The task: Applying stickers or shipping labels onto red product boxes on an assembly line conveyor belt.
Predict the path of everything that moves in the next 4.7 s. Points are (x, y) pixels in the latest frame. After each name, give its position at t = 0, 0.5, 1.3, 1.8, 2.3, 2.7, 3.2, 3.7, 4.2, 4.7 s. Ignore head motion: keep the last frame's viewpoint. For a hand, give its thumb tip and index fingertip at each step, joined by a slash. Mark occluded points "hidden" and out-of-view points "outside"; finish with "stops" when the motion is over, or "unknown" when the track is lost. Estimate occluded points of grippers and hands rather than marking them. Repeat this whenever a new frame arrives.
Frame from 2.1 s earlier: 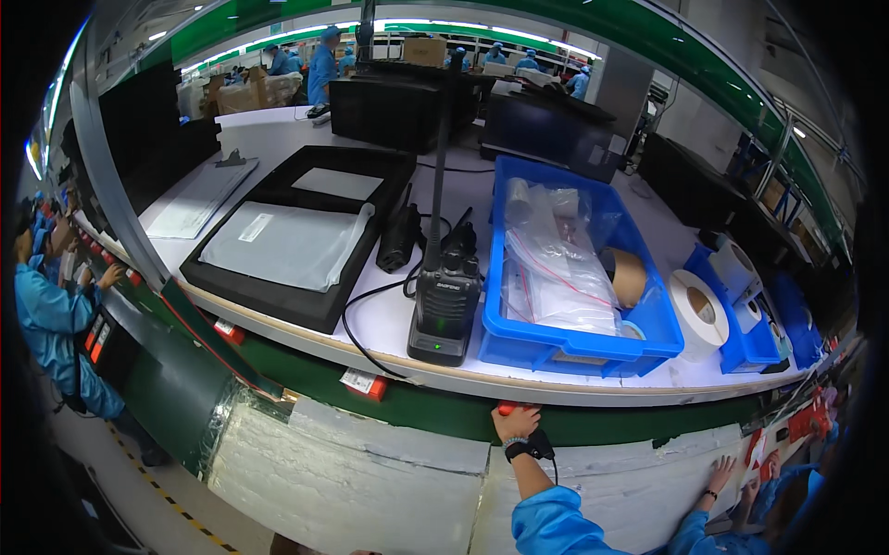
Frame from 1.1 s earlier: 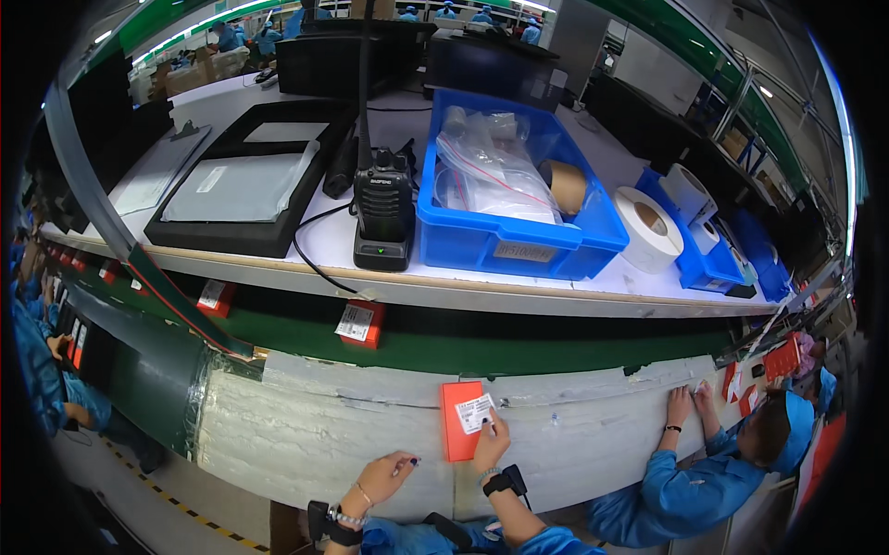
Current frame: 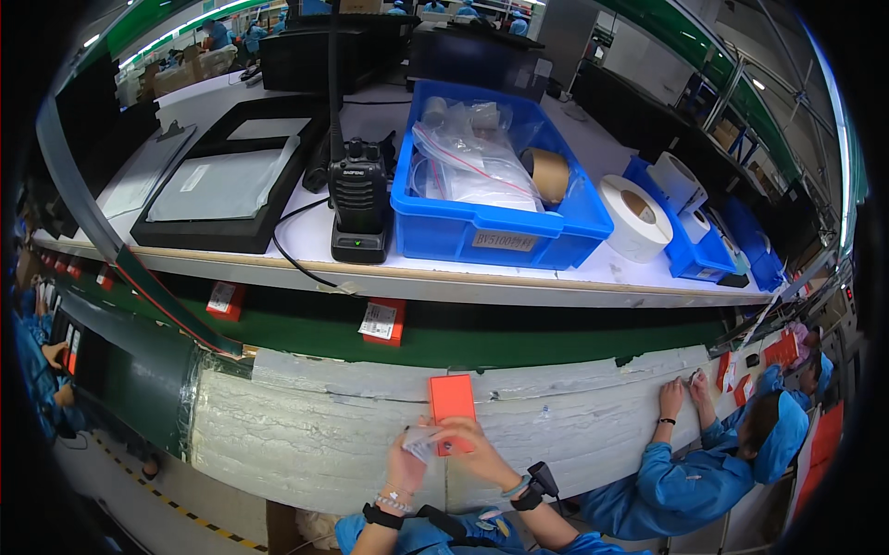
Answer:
red product box: (453, 408) (453, 408) (453, 408) (454, 399) (690, 413) stops
red product box: (385, 321) (385, 321) (385, 321) (385, 321) (385, 321) (469, 326) (452, 406) stops
white barcode label: (422, 443) (460, 430) (454, 433) (555, 411) (652, 375) (652, 375) hidden hidden hidden hidden
white barcode label: (378, 321) (378, 321) (378, 321) (378, 321) (378, 321) (412, 363) (458, 417) (454, 435) (454, 448) (463, 433)
left hand: (410, 430)/(422, 421) (431, 443)/(428, 447) (440, 449)/(433, 451) (431, 452)/(429, 451) (413, 450)/(415, 445) (405, 448)/(413, 444) (407, 438)/(416, 441) (421, 427)/(424, 426) (430, 431)/(438, 432) (401, 429)/(410, 434)
right hand: (454, 444)/(440, 427) (457, 428)/(445, 403) (455, 427)/(447, 405) (432, 426)/(444, 396) (534, 387)/(552, 360) (449, 341)/(469, 333) (442, 454)/(452, 419) (461, 429)/(451, 409) (449, 441)/(432, 423) (470, 429)/(454, 411)

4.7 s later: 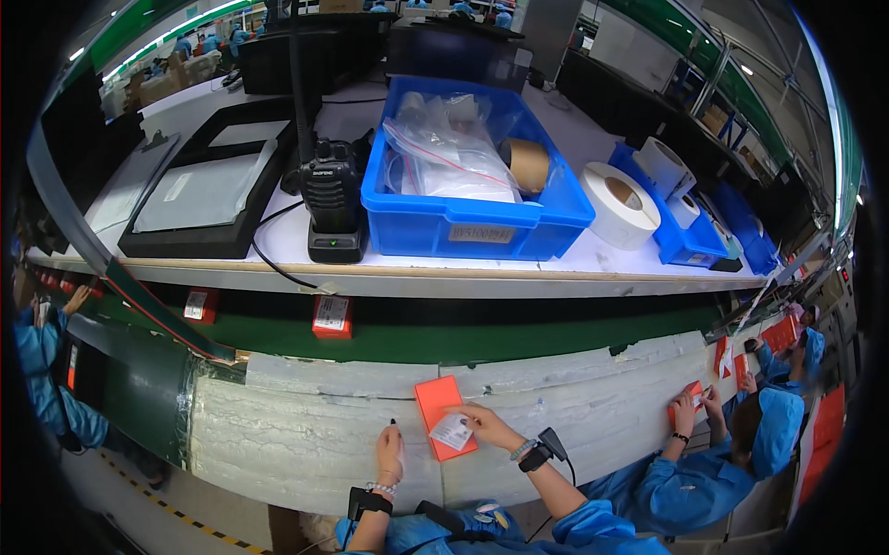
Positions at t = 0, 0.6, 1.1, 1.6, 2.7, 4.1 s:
red product box: (444, 412) (444, 412) (444, 412) (485, 399) (695, 403) (695, 403)
red product box: (332, 316) (332, 316) (332, 316) (332, 316) (427, 382) (438, 402)
white barcode label: (451, 430) (451, 441) (448, 440) hidden (636, 393) (636, 393)
white barcode label: (331, 312) (331, 312) (331, 312) (331, 312) (423, 391) (440, 414)
white label backing paper: hidden (420, 477) (419, 477) (408, 469) (403, 469) (401, 465)
left hand: (395, 427)/(404, 432) (436, 453)/(432, 454) (436, 454)/(432, 454) (394, 432)/(414, 448) (387, 434)/(403, 445) (391, 427)/(399, 430)
right hand: (463, 425)/(446, 408) (452, 431)/(435, 412) (450, 433)/(434, 412) (474, 419)/(491, 389) (432, 437)/(444, 402) (460, 421)/(451, 395)

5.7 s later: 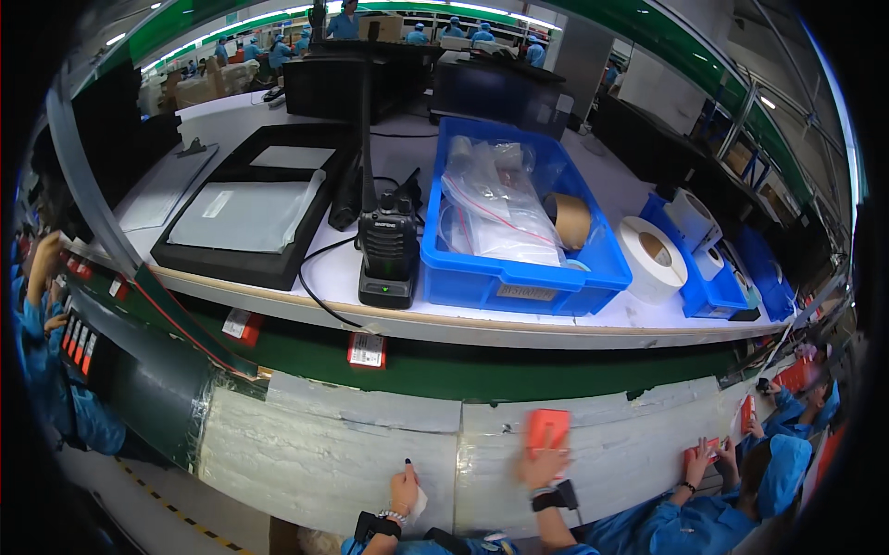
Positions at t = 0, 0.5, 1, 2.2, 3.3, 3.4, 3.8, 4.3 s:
red product box: (547, 434) (698, 454) stops
red product box: (367, 350) (379, 362) (404, 361) (423, 448) stops
white barcode label: (367, 348) (379, 358) hidden (432, 475) (430, 475) (430, 475) (428, 476) (417, 478)
white label backing paper: (418, 502) (410, 500) (404, 496) (405, 504) (394, 504) stops
left hand: (409, 463)/(419, 484) (384, 462)/(405, 487) (378, 465)/(397, 477) (415, 465)/(418, 465) (412, 483)/(413, 484) stops
right hand: (523, 452)/(544, 426) (373, 380)/(390, 354) (390, 370)/(408, 348) (440, 465)/(425, 448) (428, 463)/(417, 442) (428, 463)/(417, 442) (428, 463)/(417, 442) (421, 468)/(408, 450)

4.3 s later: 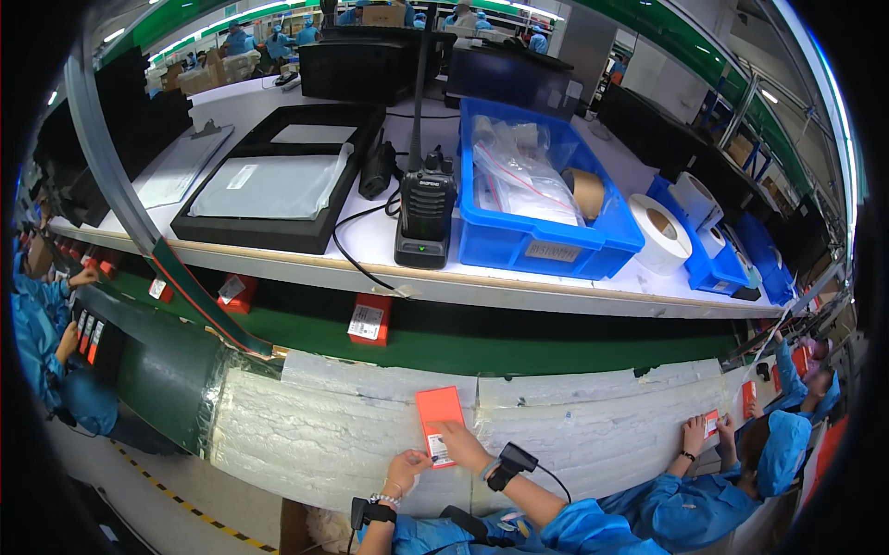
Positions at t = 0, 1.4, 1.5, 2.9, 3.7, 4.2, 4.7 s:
red product box: (369, 319) (416, 329) (419, 329) (458, 407) stops
white barcode label: (439, 450) (692, 416) stops
white barcode label: (365, 322) (407, 309) (409, 309) (506, 377) (498, 378) (479, 406) (472, 409)
white label backing paper: (413, 481) hidden hidden hidden (421, 462) (431, 469) (430, 468)
left hand: (430, 460)/(428, 460) (322, 493)/(321, 489) (327, 488)/(326, 483) (443, 434)/(450, 429) (419, 437)/(419, 446) (441, 451)/(436, 446) (443, 450)/(437, 447)
right hand: (439, 443)/(426, 425) (404, 350)/(425, 336) (408, 352)/(428, 336) (450, 440)/(435, 418) (473, 424)/(462, 402) (463, 426)/(456, 404) (462, 426)/(454, 405)

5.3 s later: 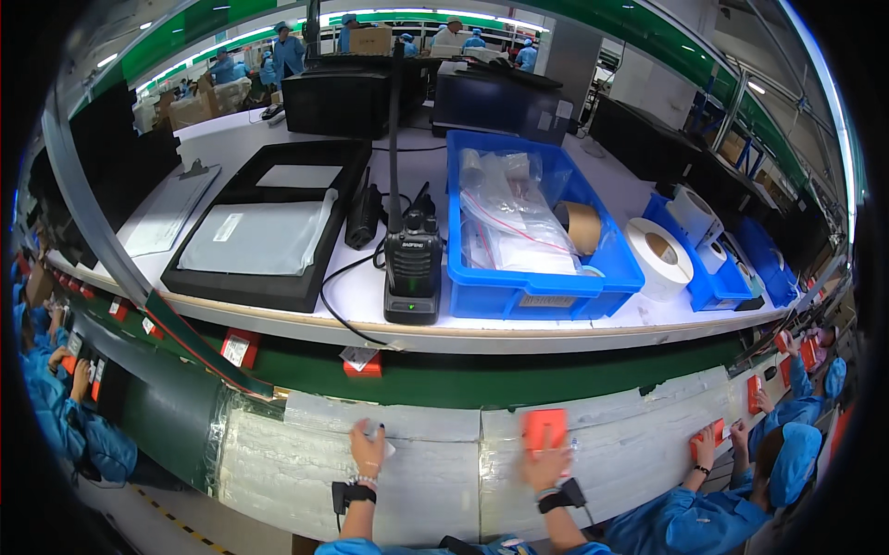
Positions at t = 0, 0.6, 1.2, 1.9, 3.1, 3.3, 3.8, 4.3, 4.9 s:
red product box: (545, 433) (704, 424) stops
red product box: (363, 362) (383, 367) (456, 437) (456, 437) (456, 437) (456, 437) (456, 437) (456, 430) (651, 427)
red product box: (240, 347) (240, 347) (240, 347) (240, 347) (240, 347) (240, 347) (240, 347) (240, 347) (367, 369)
white barcode label: (567, 454) (662, 417) (662, 417) (662, 417) (662, 417) (662, 417) (662, 417) (662, 417) hidden
white barcode label: (358, 357) (418, 410) (464, 447) (481, 455) (467, 462) (463, 464) (460, 466) (563, 461) (660, 440)
white barcode label: (235, 350) (235, 350) (235, 350) (235, 350) (235, 350) (235, 350) (235, 350) (235, 350) (372, 364)
white label backing paper: (386, 450) hidden hidden (441, 492) (429, 502) (431, 502) (433, 503) (423, 494) hidden
left hand: (384, 430)/(370, 423) (399, 382)/(365, 369) (465, 487)/(440, 464) (440, 462)/(439, 457) (442, 473)/(441, 476) (446, 476)/(443, 477) (446, 477)/(442, 478) (422, 462)/(425, 467) (380, 398)/(348, 372)
right hand: (527, 455)/(547, 428) (525, 470)/(538, 445) (466, 474)/(476, 471) (486, 458)/(483, 445) (464, 457)/(451, 437) (461, 455)/(449, 435) (464, 456)/(450, 438) (444, 461)/(444, 434) (567, 446)/(590, 423)

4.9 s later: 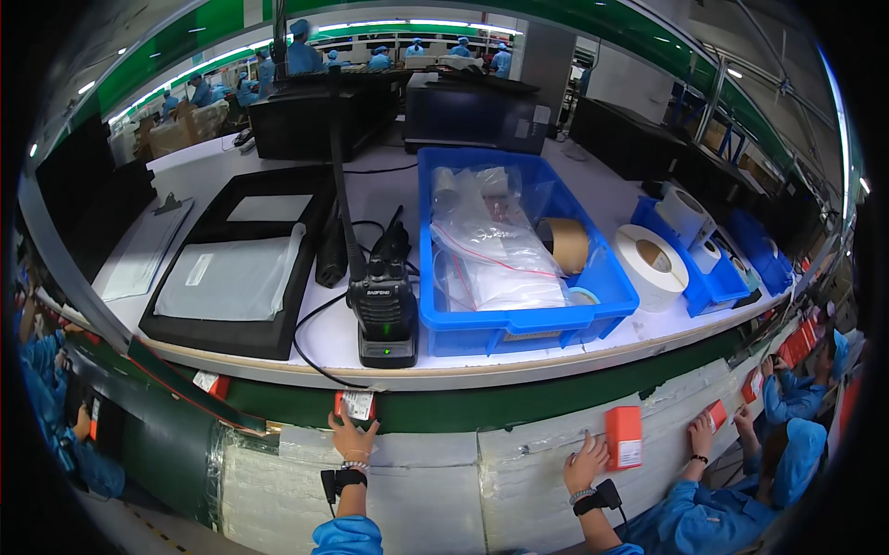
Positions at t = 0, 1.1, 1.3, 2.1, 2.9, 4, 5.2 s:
red product box: (354, 407) (447, 465) (447, 465) (447, 465) (447, 465) (441, 455) (652, 431)
white barcode label: (357, 404) (471, 500) (479, 519) (444, 505) (453, 494) hidden (656, 446)
white label backing paper: hidden (437, 532) (442, 534) (400, 516) (427, 531) (419, 526) hidden
left hand: (375, 425)/(340, 401) (438, 496)/(438, 493) (449, 497)/(450, 497) (386, 486)/(394, 487) (435, 498)/(430, 502) (409, 494)/(414, 499) (353, 409)/(314, 385)
right hand: (570, 457)/(592, 433) (481, 487)/(475, 473) (482, 494)/(463, 479) (463, 494)/(447, 476) (453, 477)/(438, 458) (438, 485)/(431, 465) (531, 497)/(541, 472)

